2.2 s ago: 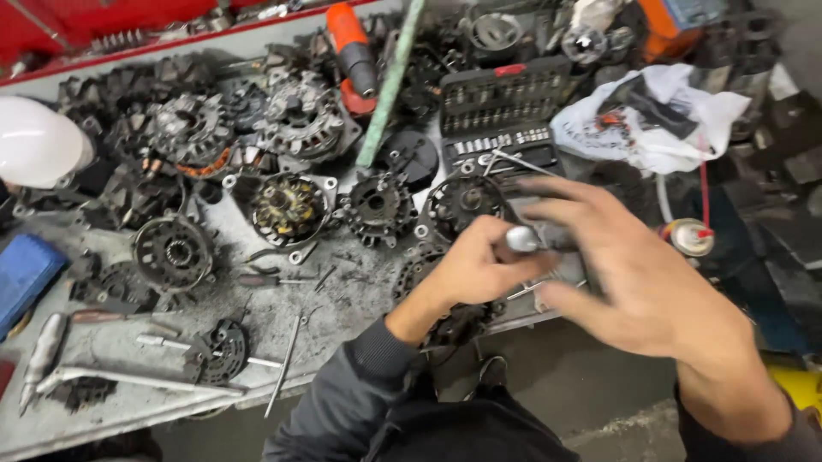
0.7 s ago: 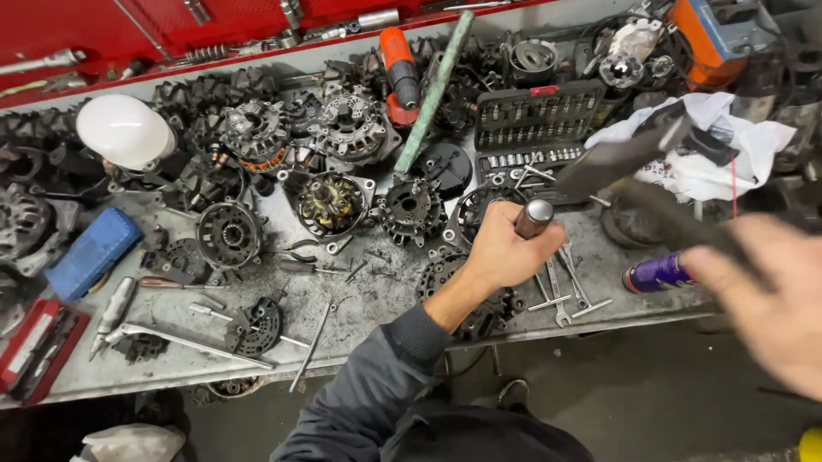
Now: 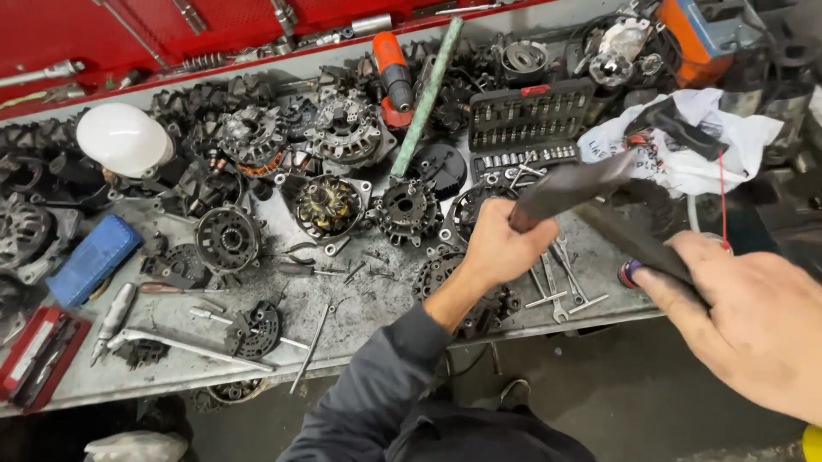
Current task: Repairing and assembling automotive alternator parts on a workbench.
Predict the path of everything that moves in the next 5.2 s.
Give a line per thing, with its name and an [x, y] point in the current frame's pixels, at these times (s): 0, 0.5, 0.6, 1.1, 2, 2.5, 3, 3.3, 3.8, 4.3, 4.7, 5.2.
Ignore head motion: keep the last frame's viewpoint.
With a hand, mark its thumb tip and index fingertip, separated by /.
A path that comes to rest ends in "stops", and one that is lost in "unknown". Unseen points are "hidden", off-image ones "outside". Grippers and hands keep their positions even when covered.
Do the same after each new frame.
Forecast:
brown-handled screwdriver with metal cap: [521, 221] [538, 227] [540, 226] [521, 221] [533, 209] [512, 213] [522, 242] [524, 241] [535, 236] [547, 230] [537, 220] [570, 258]
dark metal hammer: [606, 216] [601, 214] [609, 210] [604, 254] [554, 212] [498, 164] [498, 164] [498, 164] [498, 164] [498, 164] [498, 164] hidden
alternator rear housing with two studs: [462, 293] [462, 293] [462, 293] [462, 293] [473, 275] [468, 275] [470, 284] [467, 287] stops
left hand: [547, 226]/[527, 246] [560, 233]/[544, 246] [559, 235]/[545, 250] [549, 226]/[520, 251] [503, 316]/[493, 248] [500, 312]/[489, 253] [500, 317]/[487, 257] [501, 321]/[490, 260] [508, 340]/[480, 259] [502, 344]/[483, 264] stops
right hand: [674, 263]/[694, 256] [644, 268]/[665, 268] [658, 260]/[671, 260] [610, 281]/[627, 285] [556, 179]/[526, 209] [499, 205]/[515, 249] [561, 267]/[521, 235] [564, 247]/[542, 217] [518, 256]/[528, 235] [541, 240]/[560, 256] [564, 243]/[546, 224] [529, 278]/[541, 278]

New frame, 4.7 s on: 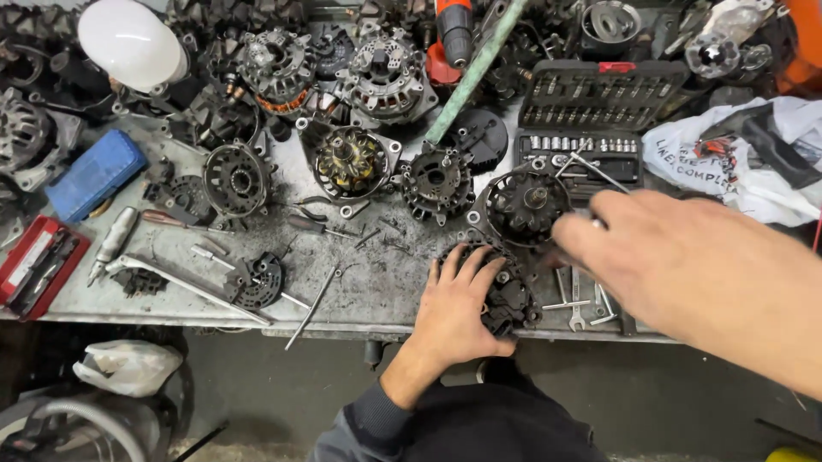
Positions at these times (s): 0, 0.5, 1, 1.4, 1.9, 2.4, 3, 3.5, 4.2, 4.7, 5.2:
brown-handled screwdriver with metal cap: [584, 231] [625, 297] [591, 296] [566, 295] [578, 272] [588, 255] [589, 243] [581, 237] [584, 232] [590, 247] [682, 232]
left hand: [508, 345]/[502, 257] [511, 344]/[504, 260] [508, 344]/[502, 264] [509, 344]/[502, 260] [521, 353]/[511, 256] [555, 291]/[538, 261] [548, 284]/[540, 260] [560, 289]/[552, 256] [552, 273]/[545, 271] [544, 274]/[544, 259] [512, 267]/[516, 254]
right hand: [611, 264]/[594, 238] [568, 310]/[583, 311] [623, 278]/[591, 251] [534, 314]/[557, 324] [600, 299]/[555, 284] [537, 257]/[559, 223] [554, 257]/[585, 202] [548, 260]/[567, 233] [556, 255]/[573, 201] [542, 254]/[588, 187] [610, 239]/[679, 176]

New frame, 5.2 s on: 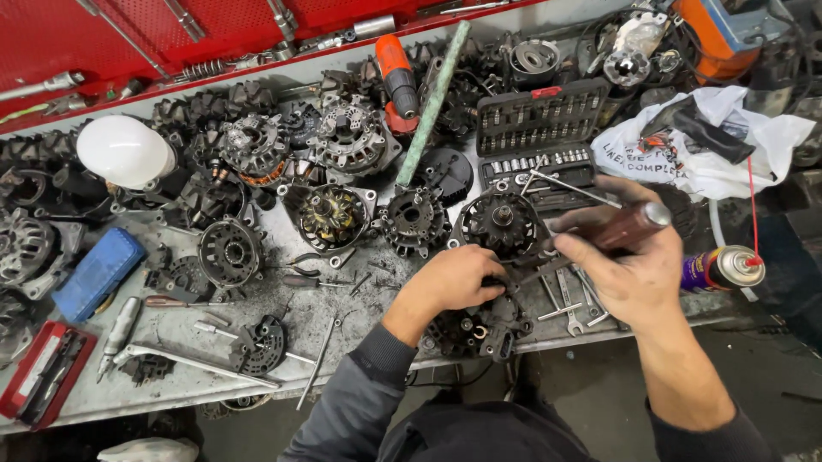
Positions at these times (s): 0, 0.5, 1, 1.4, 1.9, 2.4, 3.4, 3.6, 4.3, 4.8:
brown-handled screwdriver with metal cap: [616, 231] [666, 293] [578, 318] [555, 332] [580, 342] [597, 389] [613, 411] [608, 417] [537, 409] [539, 392]
black voltage regulator: [502, 326] [502, 326] [502, 326] [502, 326] [511, 343] [537, 355] [568, 427] [567, 441] [467, 401] [284, 300]
left hand: [496, 291]/[497, 279] [452, 281]/[458, 276] [364, 304]/[361, 300] [388, 293]/[382, 285] [479, 363]/[474, 344] [532, 415]/[511, 326] [547, 449]/[547, 438] outside/[536, 459] [439, 430]/[442, 418] [286, 314]/[279, 315]
right hand: [561, 248]/[601, 185] [628, 302]/[637, 279] [555, 330]/[557, 312] [534, 336]/[538, 333] [548, 345]/[554, 327] [548, 393]/[581, 330] [594, 450]/[574, 385] [593, 455]/[569, 393] [516, 438]/[503, 390] [525, 416]/[514, 391]

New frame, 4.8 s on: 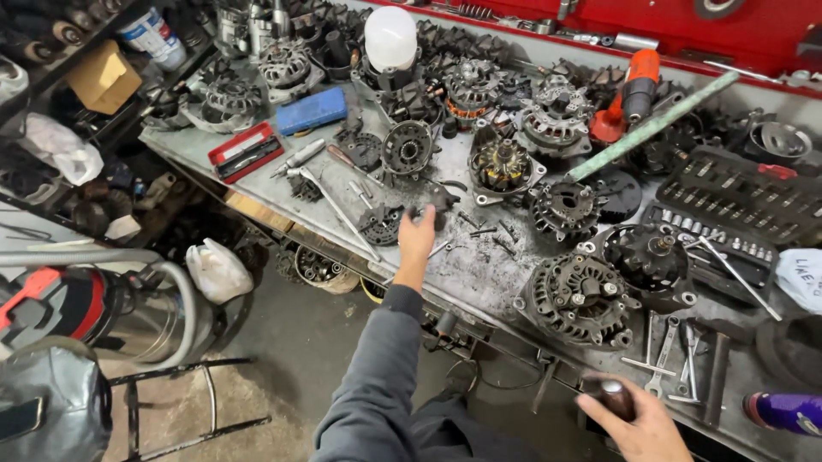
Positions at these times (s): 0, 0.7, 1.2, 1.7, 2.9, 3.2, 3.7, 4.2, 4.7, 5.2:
brown-handled screwdriver with metal cap: [611, 398] [610, 451] outside outside [723, 344] [710, 335] [782, 335] [737, 259] [713, 271] [719, 239]
alternator rear housing with two studs: [577, 300] [577, 300] [577, 300] [594, 298] [588, 296] [593, 302] [593, 289] [600, 288] [599, 280] [594, 282]
left hand: [432, 211]/[419, 212] [402, 167]/[400, 169] [493, 217]/[491, 216] [564, 317]/[576, 263] [605, 360]/[564, 264] [591, 359]/[553, 255] [561, 317]/[594, 233] [571, 325]/[588, 249] [587, 329]/[569, 255] [586, 340]/[545, 269]
right hand: [585, 406]/[585, 384] outside outside [785, 456]/[806, 433] [681, 368]/[691, 351] [662, 356]/[680, 340] [739, 348]/[762, 335] [720, 297]/[725, 273] [690, 310]/[704, 273] [705, 278]/[736, 237]

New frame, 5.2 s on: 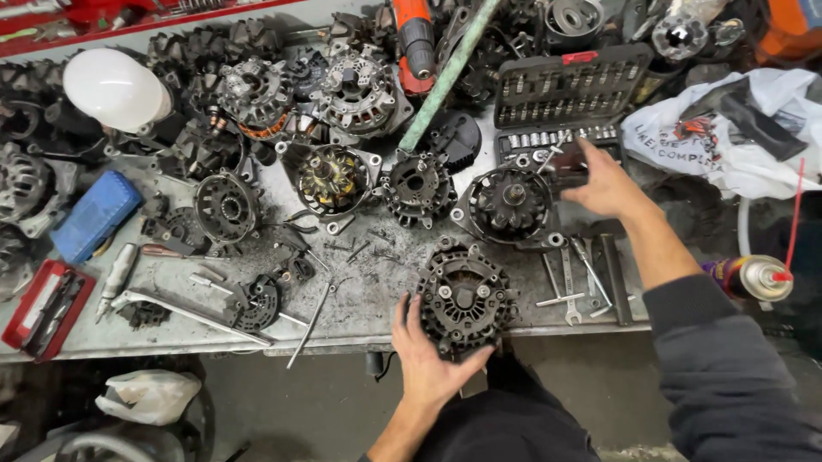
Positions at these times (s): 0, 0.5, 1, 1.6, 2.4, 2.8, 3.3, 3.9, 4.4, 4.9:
brown-handled screwdriver with metal cap: [565, 154] [559, 123] stops
alternator rear housing with two studs: [464, 298] [478, 308] [478, 308] [476, 320] [480, 303] [484, 296] [477, 299] [465, 288] [473, 283] [468, 292]
small T-handle socket wrench: [554, 285] [554, 285] [554, 285] [554, 285] [556, 292] [534, 287] [517, 295] [496, 305] [503, 294] [510, 284]
left hand: [489, 350]/[417, 298] [441, 341]/[398, 302] [427, 360]/[403, 329] [448, 359]/[423, 291] [492, 356]/[455, 269] [496, 351]/[460, 275] [490, 348]/[466, 275] [470, 347]/[435, 256] [452, 337]/[449, 242] [465, 346]/[426, 247]
right hand: [570, 200]/[579, 142] [622, 316]/[623, 281] [572, 312]/[566, 298] [624, 339]/[638, 318] [543, 303]/[571, 324] [533, 299]/[545, 295] [515, 302]/[521, 303] [476, 326]/[495, 322] [469, 314]/[492, 311] [508, 316]/[515, 309]

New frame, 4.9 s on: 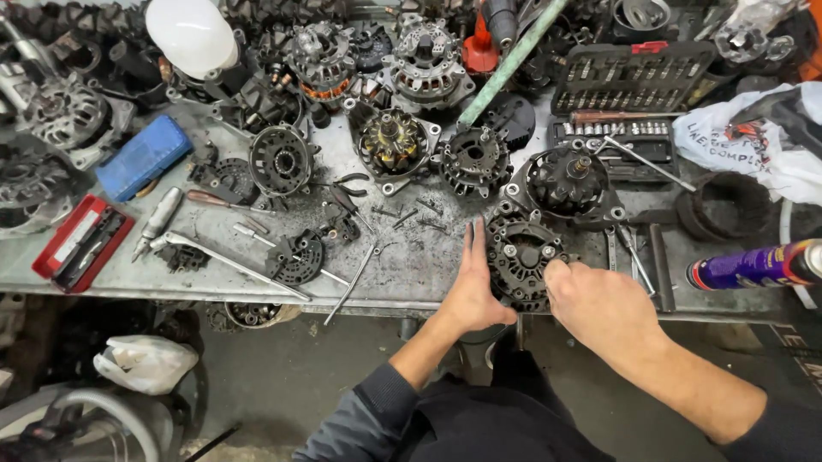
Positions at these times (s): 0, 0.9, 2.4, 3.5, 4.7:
alternator rear housing with two studs: [524, 262] [526, 261] [547, 289] [544, 279] [544, 279]
small T-handle socket wrench: [555, 266] hidden [583, 309] [574, 312] [578, 316]
left hand: [516, 315]/[484, 215] [499, 304]/[526, 220] [548, 338]/[560, 281] [568, 334]/[573, 320] [559, 330]/[568, 317]
right hand: [563, 289]/[573, 281] [498, 320]/[514, 322] [574, 335]/[570, 307] [573, 328]/[578, 314] [570, 324]/[580, 286]

